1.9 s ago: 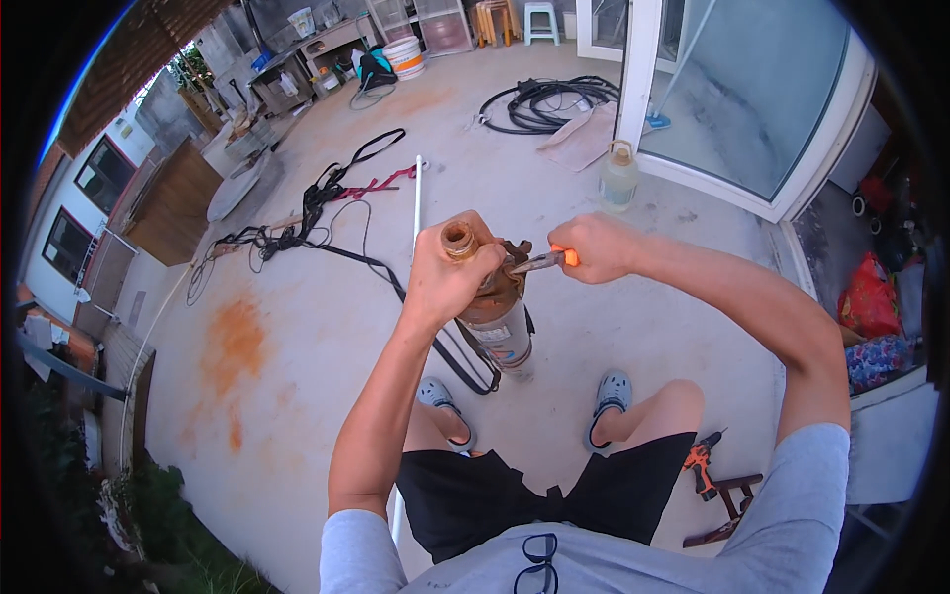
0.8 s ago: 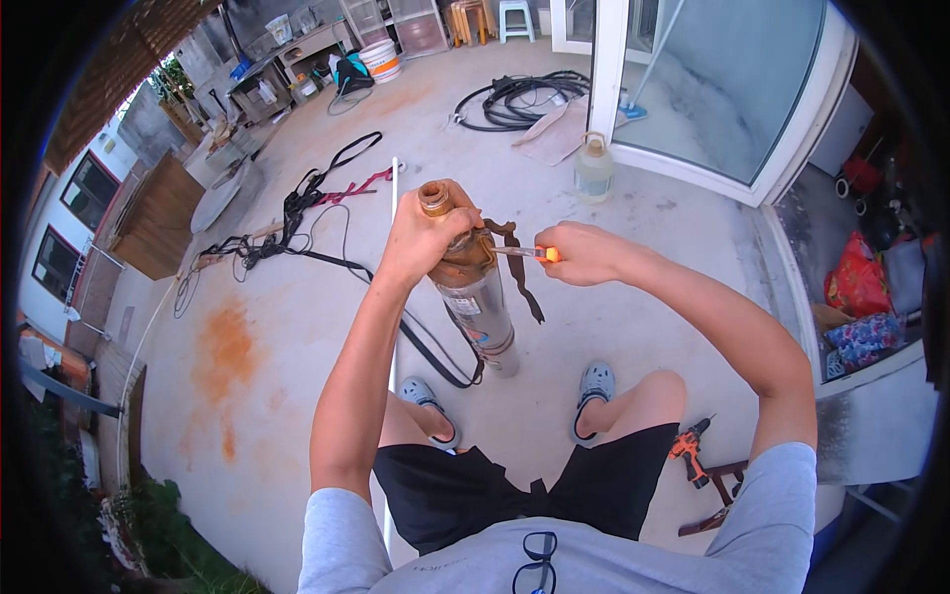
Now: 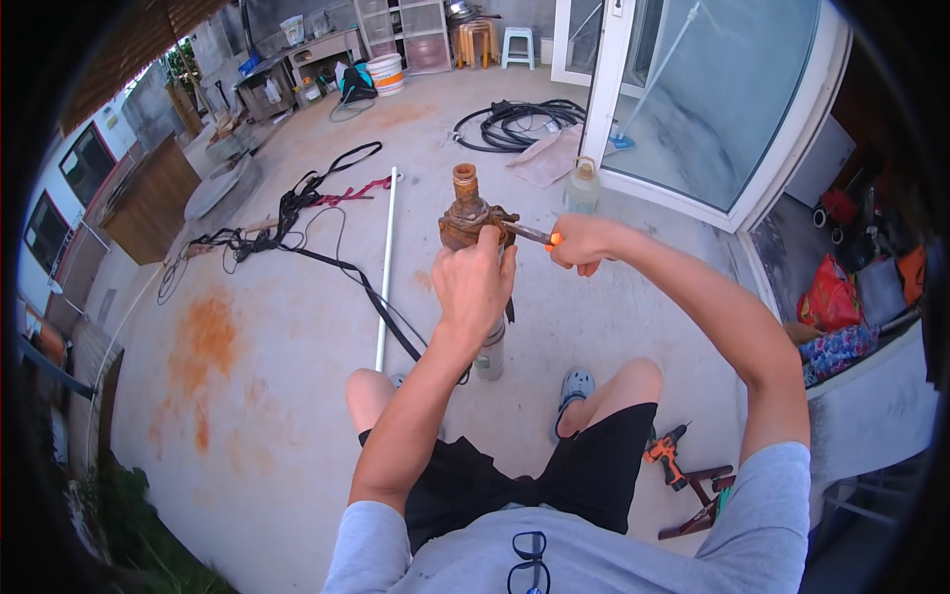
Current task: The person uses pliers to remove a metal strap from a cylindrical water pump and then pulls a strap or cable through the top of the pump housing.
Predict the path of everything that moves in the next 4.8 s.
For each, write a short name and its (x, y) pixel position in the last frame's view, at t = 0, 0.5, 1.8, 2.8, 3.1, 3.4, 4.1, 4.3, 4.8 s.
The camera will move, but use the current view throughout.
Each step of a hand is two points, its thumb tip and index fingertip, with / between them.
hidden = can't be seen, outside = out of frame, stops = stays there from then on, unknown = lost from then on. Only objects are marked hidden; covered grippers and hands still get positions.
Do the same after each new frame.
orange-handled pliers: (546, 238) (544, 234) (527, 222) (558, 251) (560, 236) (558, 225) (518, 195) (503, 198) (505, 177)
rusty cylindrical water pump: (478, 267) (493, 289) (478, 280) (479, 260) (479, 265) (478, 251) (479, 249) (481, 253) (479, 259)
long dark strap with rust-stained end: (508, 260) (514, 262) (516, 265) (525, 269) (522, 269) (521, 267) (525, 255) stops
left hand: (514, 252)/(499, 243) (502, 242)/(487, 241) (491, 253)/(478, 261) (506, 242)/(488, 251) (508, 236)/(491, 247) (512, 233)/(497, 243) (508, 237)/(496, 249) stops
right hand: (562, 258)/(570, 263) (562, 261)/(566, 263) (543, 233)/(548, 224) (573, 282)/(575, 278) (573, 252)/(583, 254) (565, 222)/(568, 228) (496, 159)/(522, 155) (477, 165)/(500, 149) (474, 131)/(495, 123)

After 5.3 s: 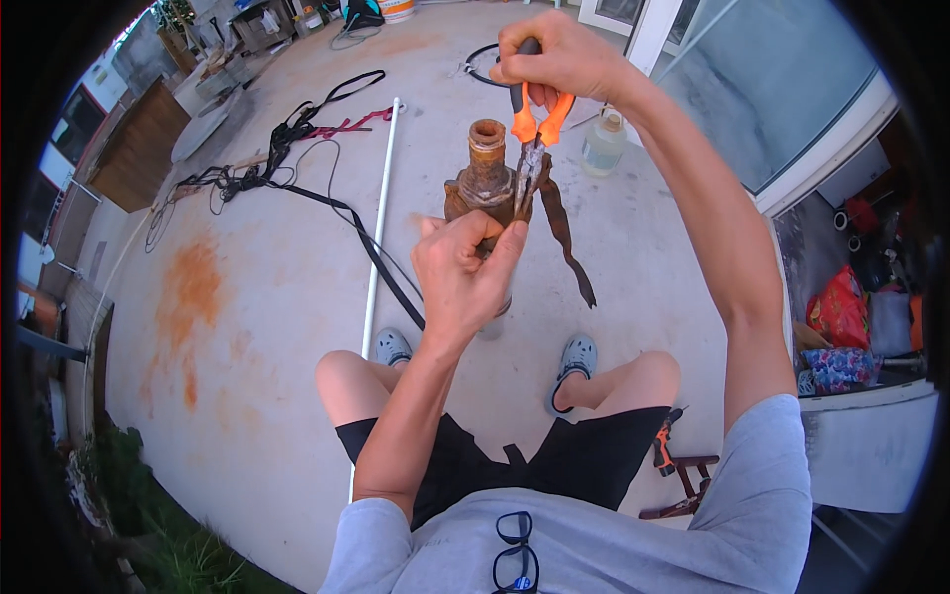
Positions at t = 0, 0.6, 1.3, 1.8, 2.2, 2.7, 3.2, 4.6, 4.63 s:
orange-handled pliers: (536, 137) (554, 154) (567, 207) (567, 210) (568, 206) (566, 166) (538, 145) (545, 274) (545, 272)
rusty cylindrical water pump: (487, 223) (489, 228) (486, 216) (487, 214) (489, 216) (488, 218) (487, 220) (509, 280) (511, 277)
long dark strap with rust-stained end: (557, 220) (537, 237) (536, 265) (537, 262) (536, 263) (538, 241) (547, 240) (540, 228) (542, 226)
left hand: (519, 231)/(495, 250) (525, 235)/(502, 252) (538, 222)/(515, 241) (536, 214)/(509, 239) (536, 216)/(508, 240) (523, 225)/(500, 256) (509, 237)/(480, 271) (507, 242)/(486, 240) (504, 242)/(483, 241)
right hand: (494, 74)/(520, 84) (525, 83)/(550, 98) (589, 186)/(597, 161) (604, 173)/(584, 162) (633, 146)/(602, 172) (615, 30)/(619, 105) (558, 29)/(570, 75) (571, 298)/(543, 264) (558, 299)/(535, 265)

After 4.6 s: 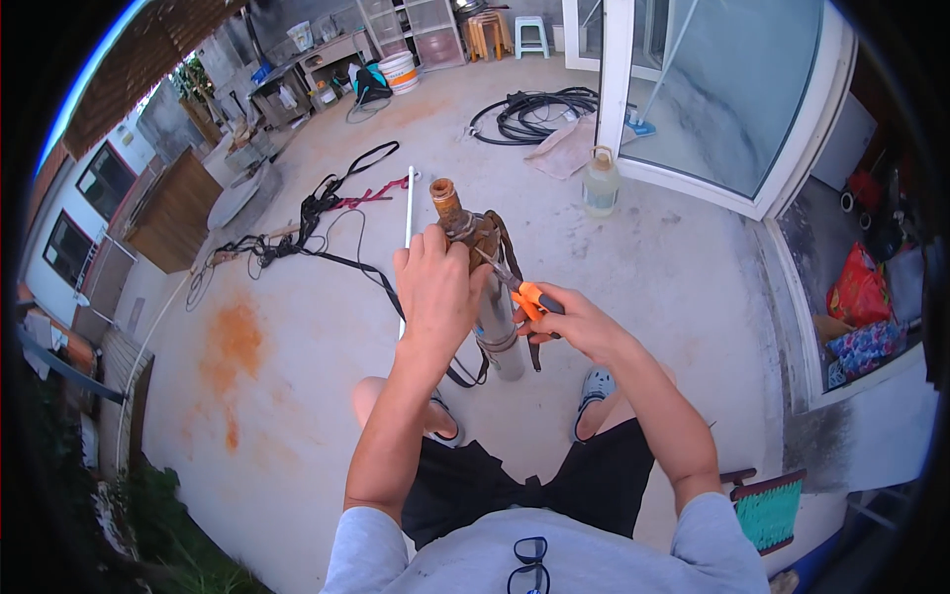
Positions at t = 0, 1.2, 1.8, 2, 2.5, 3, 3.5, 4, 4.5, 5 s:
orange-handled pliers: (522, 293) (529, 260) (563, 252) (589, 251) (591, 284) (679, 330) hidden hidden hidden hidden
rusty cylindrical water pump: (488, 297) (485, 308) (475, 301) (473, 273) (462, 275) (459, 303) (480, 283) (485, 293) (483, 316) (474, 298)
long dark strap with rust-stained end: (508, 252) (514, 293) (513, 301) (513, 297) (489, 308) (498, 295) (516, 273) (515, 284) (516, 299) (483, 291)
left hand: (480, 269)/(462, 270) (492, 253)/(474, 271) (495, 260)/(476, 281) (502, 262)/(483, 284) (496, 262)/(475, 280) (496, 257)/(471, 275) (481, 265)/(462, 283) (480, 256)/(459, 273) (477, 250)/(475, 254) (472, 216)/(471, 220)
right hand: (534, 313)/(516, 289) (540, 282)/(548, 289) (553, 273)/(564, 280) (563, 269)/(570, 277) (556, 302)/(551, 303) (671, 346)/(680, 352) (608, 456)/(624, 458) (615, 327)/(620, 326) (438, 195)/(453, 201) (424, 166)/(448, 167)

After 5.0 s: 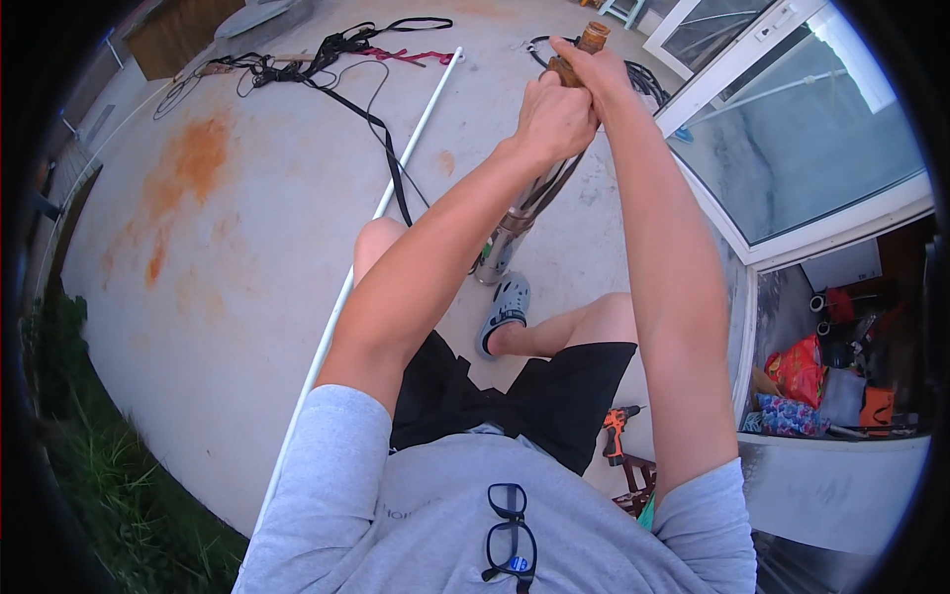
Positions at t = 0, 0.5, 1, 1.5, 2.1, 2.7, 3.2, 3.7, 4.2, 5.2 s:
rusty cylindrical water pump: (537, 181) (562, 194) (568, 179) (565, 172) (555, 202) (553, 181) (565, 163) (557, 177) (560, 151) (564, 166)
long dark strap with rust-stained end: (561, 178) (627, 180) (636, 168) (631, 154) (622, 172) (560, 86) (563, 109) (567, 93) (540, 131) (543, 139)
left hand: (597, 107)/(587, 111) (642, 130)/(624, 126) (608, 156)/(585, 157) (611, 149)/(579, 128) (602, 130)/(598, 123) (616, 127)/(598, 132) (602, 187)/(580, 183) (600, 156)/(562, 136) (618, 145)/(605, 148) (626, 145)/(607, 174)
right hand: (559, 42)/(573, 57) (603, 67)/(603, 77) (574, 79)/(572, 82) (568, 63)/(568, 78) (570, 65)/(583, 90) (568, 59)/(579, 69) (586, 82)/(574, 83) (577, 76)/(575, 81) (570, 67)/(573, 79) (587, 88)/(571, 87)

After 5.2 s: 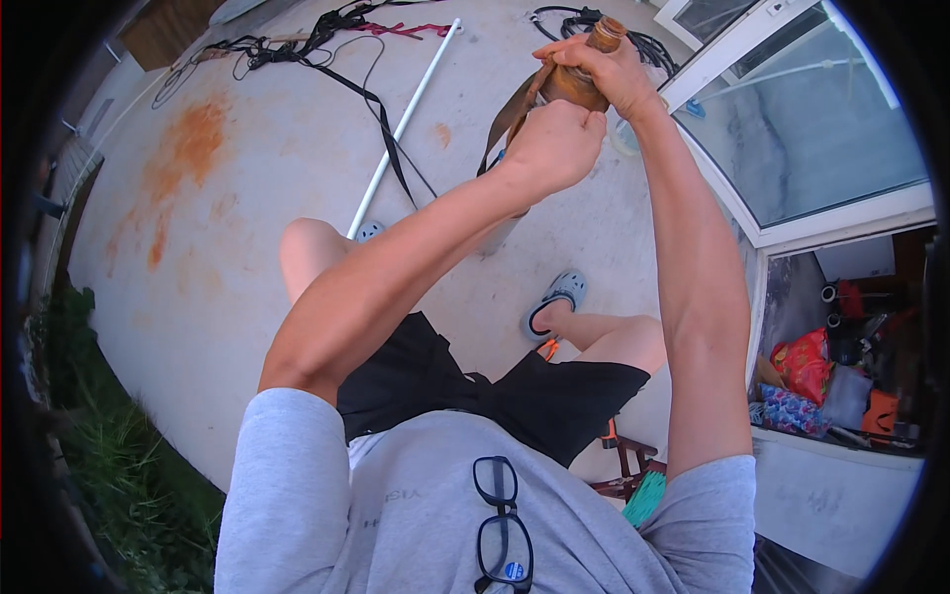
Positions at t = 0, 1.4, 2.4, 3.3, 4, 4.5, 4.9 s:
rusty cylindrical water pump: (542, 141) (537, 156) (555, 132) (537, 127) (568, 125) (545, 116) (557, 133)
long dark strap with rust-stained end: (512, 114) (521, 76) (527, 104) (514, 96) (517, 130) (564, 120) (538, 97)
left hand: (605, 118)/(586, 149) (573, 110)/(554, 131) (551, 138)/(526, 166) (582, 96)/(573, 114) (537, 198)/(524, 217) (527, 194)/(521, 169) (562, 74)/(569, 72)
right hand: (563, 58)/(548, 56) (530, 36)/(545, 52) (592, 36)/(588, 37) (549, 27)/(562, 44) (598, 30)/(598, 38) (573, 53)/(559, 51) (586, 56)/(594, 64)

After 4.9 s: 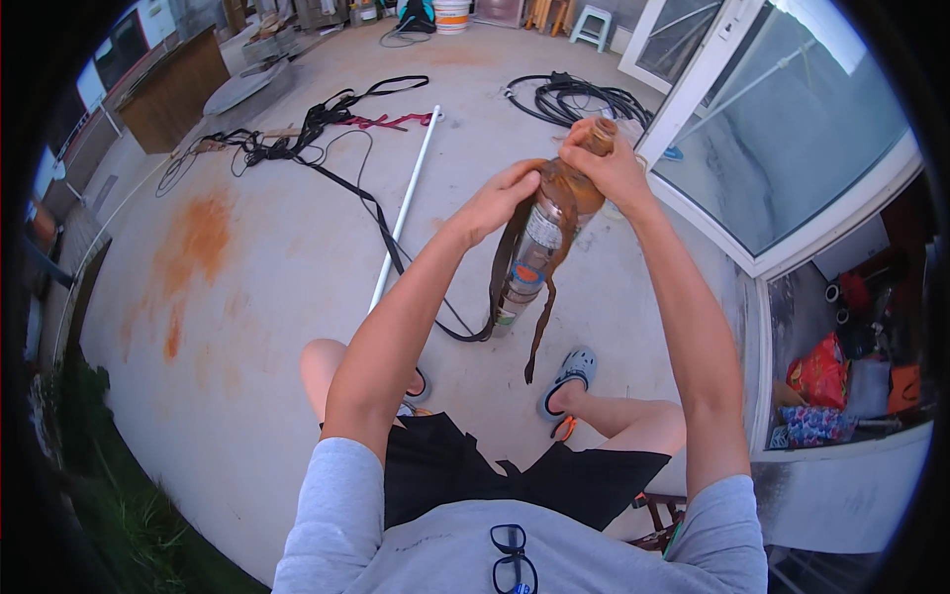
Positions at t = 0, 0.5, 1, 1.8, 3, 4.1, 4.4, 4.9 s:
rusty cylindrical water pump: (542, 238) (533, 230) (536, 210) (518, 189) (517, 228) (527, 210) (524, 225) (506, 225)
long dark strap with rust-stained end: (520, 200) (491, 197) (531, 224) (542, 289) (513, 173) (582, 274) (603, 284) (604, 276)
left hand: (538, 175)/(544, 167) (501, 188)/(503, 182) (539, 213)/(536, 216) (563, 175)/(570, 194) (547, 198)/(535, 209) (549, 179)/(561, 201) (560, 182)/(572, 205) (569, 181)/(571, 201)
right hand: (558, 154)/(567, 159) (540, 141)/(540, 138) (554, 144)/(538, 128) (529, 101)/(542, 104) (538, 117)/(539, 126) (509, 137)/(512, 145) (536, 134)/(523, 138) (541, 124)/(520, 131)

